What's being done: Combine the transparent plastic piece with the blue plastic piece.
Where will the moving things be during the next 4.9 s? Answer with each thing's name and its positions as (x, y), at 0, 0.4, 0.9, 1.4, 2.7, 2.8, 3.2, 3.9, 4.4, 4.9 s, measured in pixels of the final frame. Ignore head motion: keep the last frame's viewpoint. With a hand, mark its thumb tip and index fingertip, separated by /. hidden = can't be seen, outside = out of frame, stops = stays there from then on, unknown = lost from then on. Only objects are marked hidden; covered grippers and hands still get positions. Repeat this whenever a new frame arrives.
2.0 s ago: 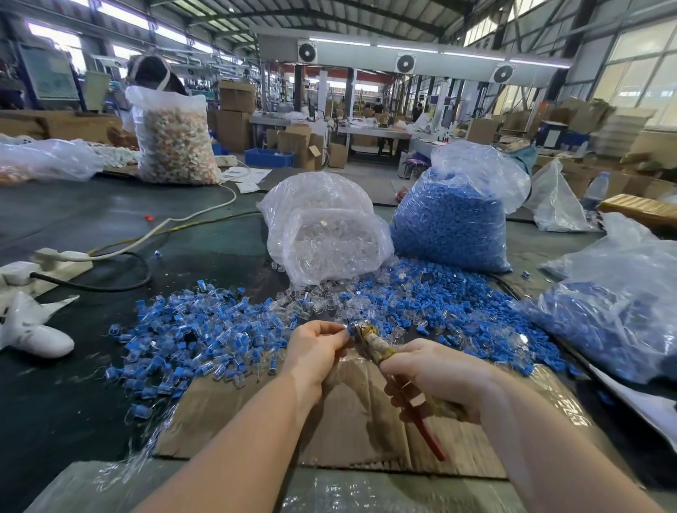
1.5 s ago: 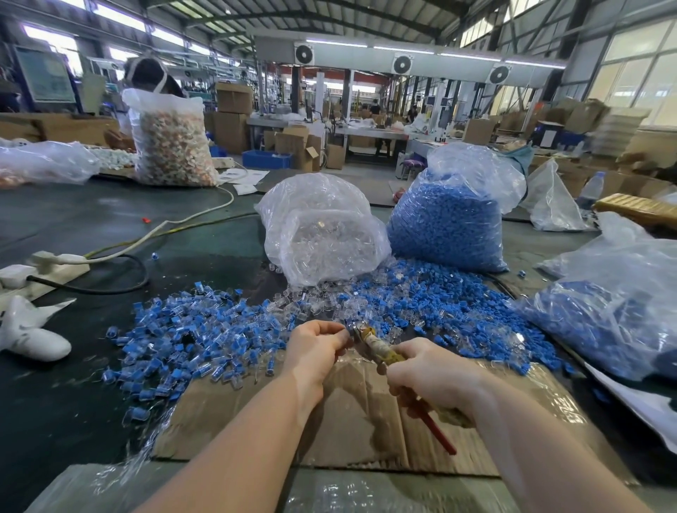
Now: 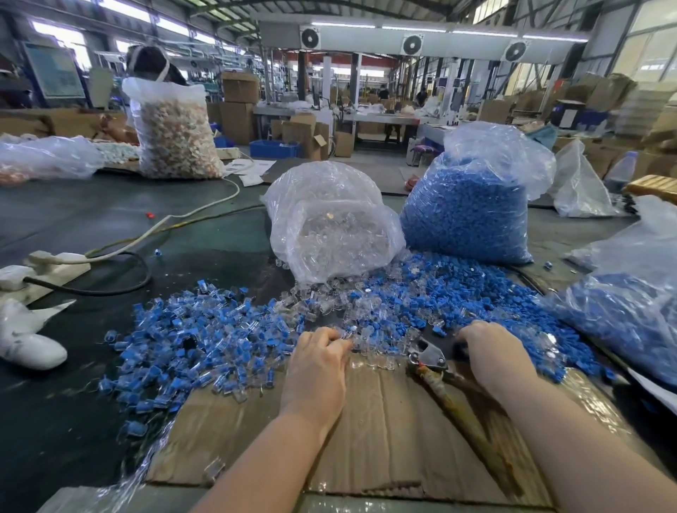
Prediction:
transparent plastic piece: hidden (354, 349) (357, 359) (369, 364) (374, 372) (374, 373) (369, 368) (370, 367) (378, 373) (377, 372)
left hand: (349, 343)/(353, 323) (351, 347)/(356, 325) (355, 351)/(356, 332) (369, 363)/(375, 351) (372, 372)/(384, 360) (373, 373)/(383, 359) (367, 369)/(375, 358) (366, 366)/(376, 360) (374, 373)/(383, 370) (371, 370)/(382, 364)
right hand: (474, 342)/(457, 338) (430, 331)/(422, 320) (390, 376)/(379, 368) (389, 372)/(380, 368) (387, 375)/(377, 368) (387, 375)/(377, 368) (388, 375)/(378, 368) (382, 369)/(386, 376) (380, 371)/(387, 380) (378, 377)/(373, 364)

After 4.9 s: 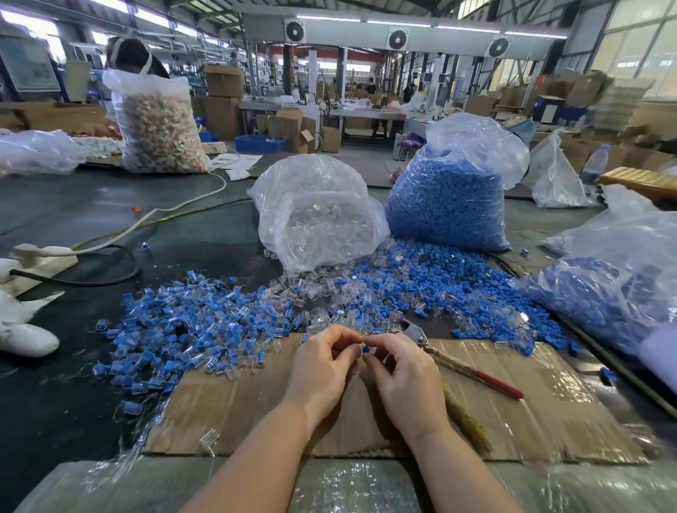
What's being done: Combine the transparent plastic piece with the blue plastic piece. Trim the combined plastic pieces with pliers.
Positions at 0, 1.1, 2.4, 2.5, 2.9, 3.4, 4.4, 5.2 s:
pliers with red and yellow handles: (445, 370) (424, 360) (388, 344) (398, 341) (438, 353) (448, 357) stops
transparent plastic piece: (362, 348) (350, 333) (340, 315) hidden hidden hidden hidden hidden
blue plastic piece: (366, 349) (353, 334) (342, 313) hidden hidden hidden hidden hidden
blue plastic piece: hidden hidden hidden hidden hidden hidden (382, 329) (372, 345)
left hand: (357, 346)/(367, 340) (347, 334)/(350, 330) (331, 311)/(333, 307) (317, 307)/(322, 306) (259, 304)/(269, 292) (349, 327)/(352, 310) (355, 338)/(357, 322) (354, 341)/(362, 329)
right hand: (363, 352)/(358, 341) (411, 349)/(430, 357) (378, 371)/(374, 359) (381, 363)/(380, 351) (419, 356)/(451, 335) (449, 320)/(441, 311) (384, 324)/(379, 319) (379, 339)/(373, 338)

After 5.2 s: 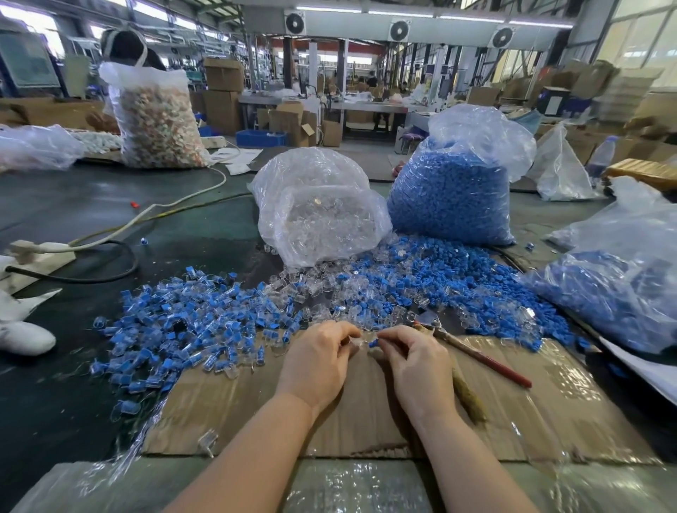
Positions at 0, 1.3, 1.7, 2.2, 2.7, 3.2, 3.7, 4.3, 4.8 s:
pliers with red and yellow handles: (458, 363) (458, 363) (458, 363) (458, 363) (458, 363) (438, 354) (380, 359) (389, 364) (395, 365)
transparent plastic piece: (355, 342) (356, 338) (351, 336) (356, 343) (355, 346) (354, 337) (340, 321) (339, 319) (343, 324)
blue plastic piece: (373, 343) (360, 343) (356, 340) (362, 345) (358, 349) (357, 340) (343, 319) (342, 318) (346, 323)
left hand: (355, 338)/(363, 326) (352, 338)/(362, 332) (346, 334)/(355, 332) (352, 341)/(360, 337) (360, 345)/(359, 340) (353, 337)/(354, 333) (341, 322)/(340, 317) (338, 319)/(338, 315) (342, 326)/(342, 321)
right hand: (381, 337)/(375, 335) (363, 345)/(362, 333) (379, 344)/(377, 336) (355, 350)/(356, 338) (379, 342)/(386, 322) (431, 343)/(455, 347) (374, 356)/(380, 362) (401, 396)/(383, 382) (404, 396)/(376, 375)

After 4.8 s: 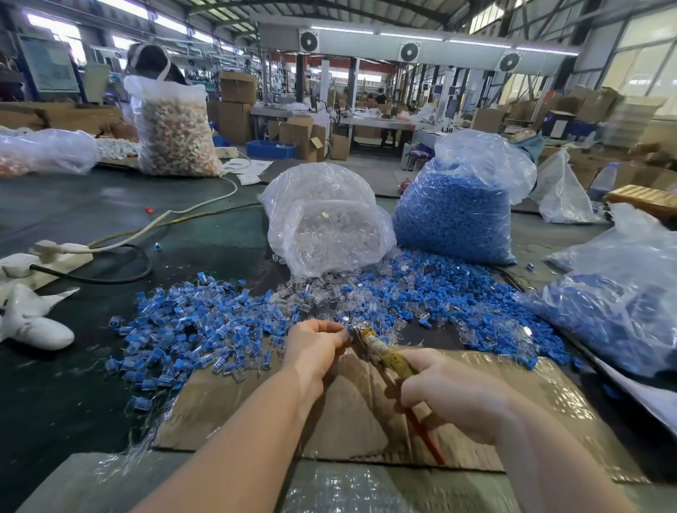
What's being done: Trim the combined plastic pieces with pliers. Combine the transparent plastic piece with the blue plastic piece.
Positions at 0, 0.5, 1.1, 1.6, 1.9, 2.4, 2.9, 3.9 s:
pliers with red and yellow handles: (400, 369) (414, 365) (431, 374) stops
blue plastic piece: hidden hidden hidden hidden hidden (422, 319) (378, 344) (366, 348)
left hand: (347, 335)/(347, 330) (327, 323)/(327, 319) (311, 316)/(312, 307) (353, 335)/(356, 319) (359, 337)/(365, 317) (373, 348)/(376, 328) (373, 358)/(377, 341) (355, 346)/(364, 344)
right hand: (405, 404)/(378, 383) (393, 389)/(387, 373) (425, 354)/(439, 341) (485, 338)/(476, 337) (468, 333)/(475, 331) (417, 319)/(423, 325) (380, 342)/(375, 334) (370, 348)/(367, 348)

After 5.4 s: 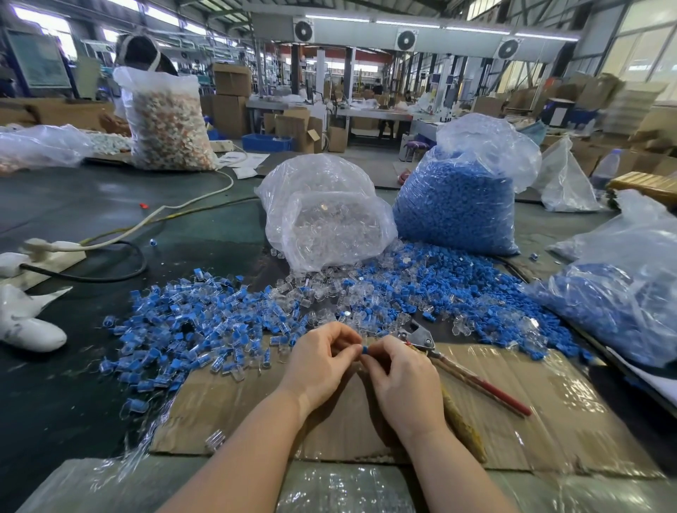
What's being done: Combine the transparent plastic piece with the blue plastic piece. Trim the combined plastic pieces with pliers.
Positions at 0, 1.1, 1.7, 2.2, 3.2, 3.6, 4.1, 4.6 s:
pliers with red and yellow handles: (452, 380) (452, 380) (434, 368) (413, 352) (406, 360) (410, 353) (443, 361) (447, 366)
transparent plastic piece: (361, 349) (362, 352) (359, 342) (352, 325) (353, 320) hidden hidden hidden
blue plastic piece: (365, 350) (366, 353) (363, 345) (357, 323) (356, 318) hidden hidden hidden
left hand: (360, 346)/(365, 342) (360, 348)/(365, 343) (358, 342)/(362, 339) (354, 324)/(357, 323) (351, 317)/(354, 316) (343, 318)/(348, 316) (298, 314)/(304, 302) (309, 354)/(309, 337)
right hand: (361, 348)/(366, 350) (363, 357)/(358, 346) (405, 365)/(447, 338) (404, 341)/(411, 367) (399, 376)/(396, 376) (393, 370)/(389, 363) (413, 358)/(448, 332) (442, 380)/(446, 355)

